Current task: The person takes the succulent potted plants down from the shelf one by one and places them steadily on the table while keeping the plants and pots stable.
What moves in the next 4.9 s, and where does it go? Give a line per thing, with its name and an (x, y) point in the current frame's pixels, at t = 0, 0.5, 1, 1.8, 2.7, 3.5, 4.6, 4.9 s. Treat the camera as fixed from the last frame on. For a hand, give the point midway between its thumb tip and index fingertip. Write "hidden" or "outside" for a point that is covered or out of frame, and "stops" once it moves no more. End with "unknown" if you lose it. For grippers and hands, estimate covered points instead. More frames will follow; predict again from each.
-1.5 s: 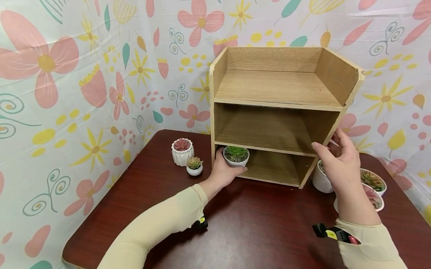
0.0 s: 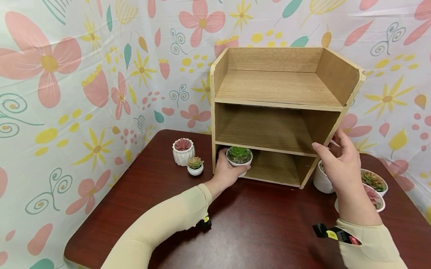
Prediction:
green succulent in white pot: (239, 159) (242, 161) (241, 164) (236, 167) (225, 166) (205, 159) (181, 157) (176, 159)
left hand: (246, 156) (249, 158) (248, 161) (243, 165) (232, 165) (211, 156) (187, 154) (182, 156)

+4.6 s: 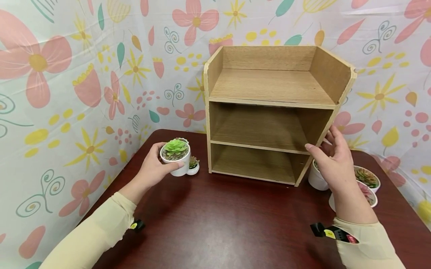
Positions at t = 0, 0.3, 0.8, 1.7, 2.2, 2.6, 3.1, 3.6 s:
green succulent in white pot: (176, 156) (171, 158) (169, 162) (169, 165) (170, 165) (170, 166) (170, 166) hidden
left hand: (182, 153) (177, 155) (175, 159) (175, 163) stops

